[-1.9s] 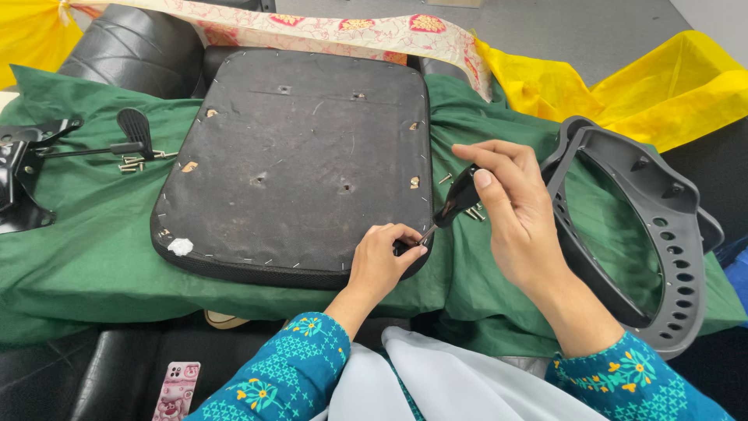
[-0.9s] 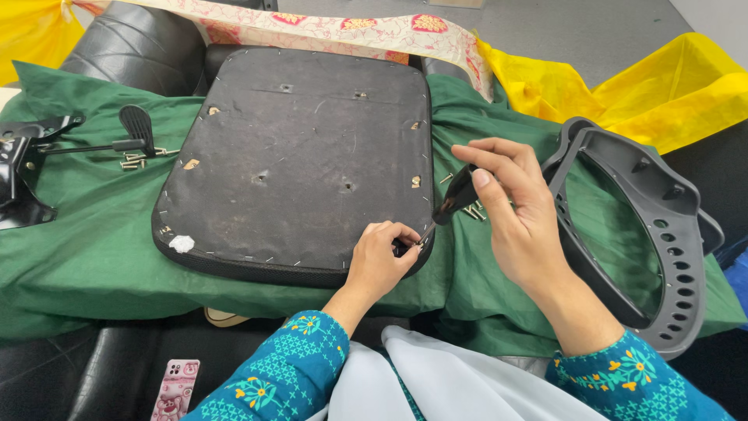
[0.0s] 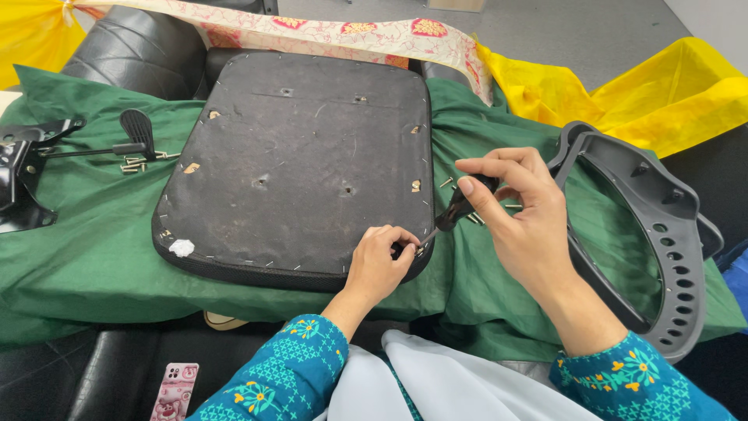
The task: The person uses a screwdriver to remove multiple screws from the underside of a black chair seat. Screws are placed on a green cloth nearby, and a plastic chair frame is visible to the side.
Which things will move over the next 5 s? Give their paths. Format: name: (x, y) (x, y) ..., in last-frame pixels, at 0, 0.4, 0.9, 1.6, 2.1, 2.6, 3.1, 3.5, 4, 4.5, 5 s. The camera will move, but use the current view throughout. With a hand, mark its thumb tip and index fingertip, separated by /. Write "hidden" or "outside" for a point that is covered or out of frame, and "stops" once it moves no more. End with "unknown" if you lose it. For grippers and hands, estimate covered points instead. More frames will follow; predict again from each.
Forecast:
right hand: (466, 182)/(462, 164) (469, 181)/(459, 164) (463, 184)/(458, 166) (485, 184)/(467, 157) (487, 184)/(465, 158) (486, 178)/(463, 153) (466, 177)/(462, 163) (480, 177)/(472, 159) (468, 187)/(459, 166) (480, 183)/(466, 160) (480, 187)/(474, 160)

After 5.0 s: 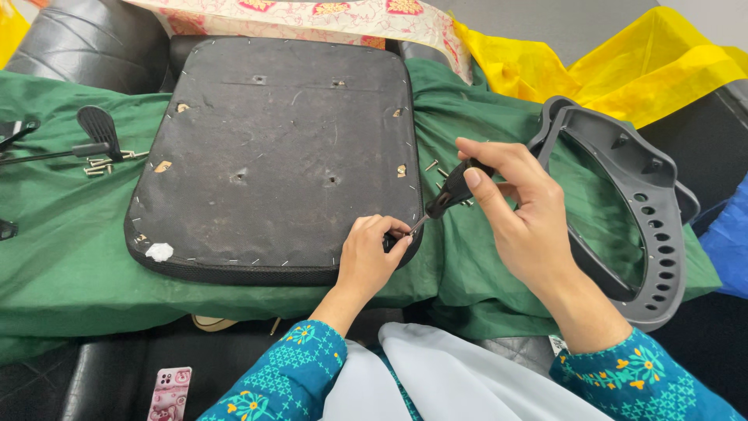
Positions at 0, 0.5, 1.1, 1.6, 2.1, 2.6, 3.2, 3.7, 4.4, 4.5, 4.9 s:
right hand: (471, 174)/(464, 146) (474, 174)/(461, 143) (469, 176)/(458, 150) (468, 175)/(457, 145) (462, 173)/(456, 132) (470, 167)/(457, 133) (475, 172)/(452, 144) (470, 168)/(453, 134) (463, 168)/(447, 140) stops

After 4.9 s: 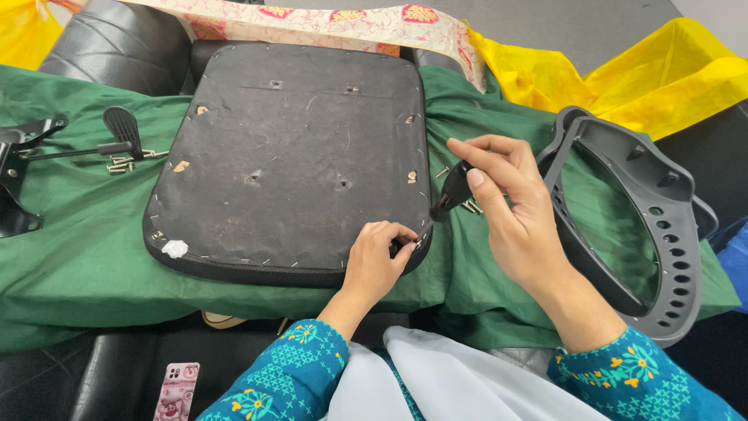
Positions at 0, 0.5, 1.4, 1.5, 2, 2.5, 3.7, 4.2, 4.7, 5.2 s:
right hand: (470, 174)/(452, 147) (476, 178)/(458, 151) (480, 178)/(459, 151) (482, 177)/(460, 150) (477, 179)/(452, 150) (487, 173)/(457, 147) (475, 169)/(458, 153) (460, 176)/(452, 154) (467, 171)/(457, 148) (475, 169)/(465, 139)

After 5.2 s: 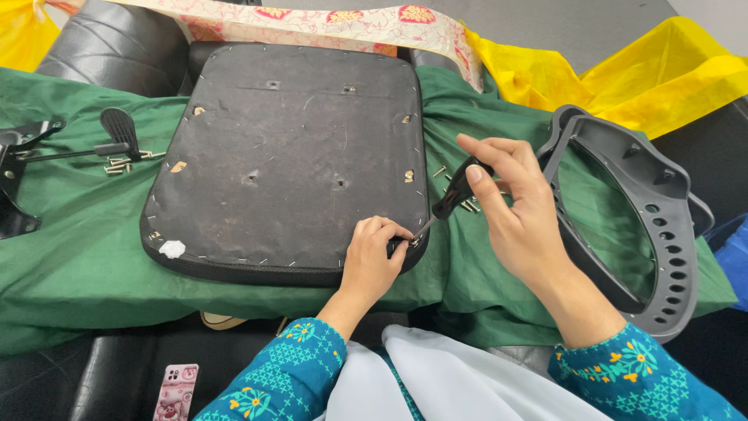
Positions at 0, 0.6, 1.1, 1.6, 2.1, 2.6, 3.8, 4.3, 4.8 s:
right hand: (471, 171)/(461, 141) (470, 169)/(457, 134) (473, 173)/(457, 143) (468, 175)/(454, 147) (459, 180)/(450, 153) (479, 168)/(461, 153) (464, 179)/(448, 162) (459, 178)/(446, 156) (461, 174)/(440, 151)

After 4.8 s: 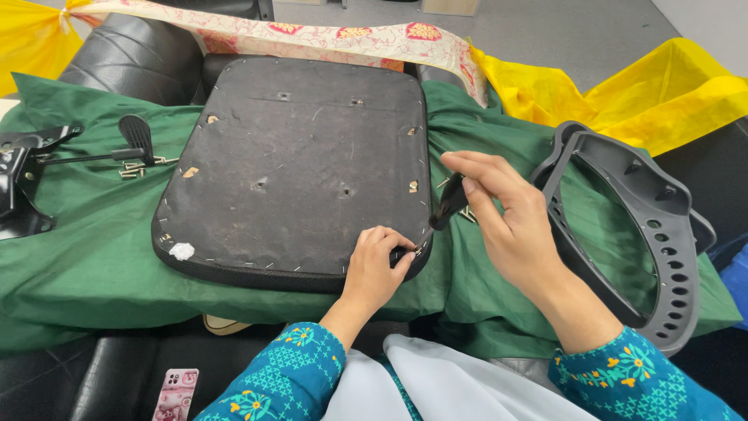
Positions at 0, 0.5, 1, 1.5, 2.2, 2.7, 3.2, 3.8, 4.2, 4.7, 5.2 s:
right hand: (467, 182)/(447, 160) (441, 191)/(444, 179) (472, 187)/(456, 166) (456, 186)/(465, 171) (462, 193)/(477, 174) (462, 193)/(485, 181) (461, 197)/(478, 174) (463, 197)/(481, 174) (470, 195)/(466, 163) (466, 189)/(499, 181) (474, 195)/(467, 172)

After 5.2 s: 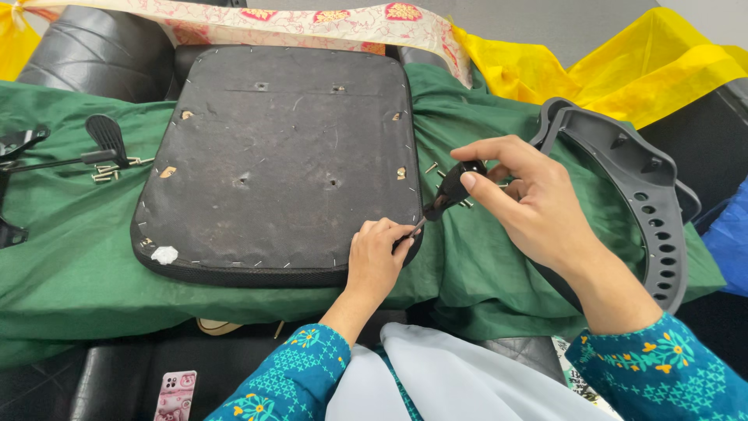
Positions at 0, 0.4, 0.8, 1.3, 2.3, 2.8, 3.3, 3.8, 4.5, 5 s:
black-handled screwdriver: (445, 196) (452, 198) (480, 209) (508, 212) (471, 182) (401, 171) (392, 179) (394, 179) (402, 189) (405, 193)
silver screw: hidden hidden hidden hidden (462, 206) (375, 186) (340, 176) stops
left hand: (411, 239)/(412, 231) (411, 241)/(414, 230) (411, 238)/(417, 231) (413, 238)/(417, 231) (414, 237)/(419, 232) (375, 188)/(376, 186) (342, 179)/(340, 168) (346, 180)/(339, 177) stops
right hand: (467, 181)/(458, 157) (459, 176)/(482, 162) (480, 195)/(488, 191) (499, 231)/(493, 216) (464, 206)/(473, 202) (377, 192)/(394, 191) (371, 195)/(380, 197) (373, 195)/(386, 201) (383, 209)/(393, 207) (385, 211)/(396, 210)

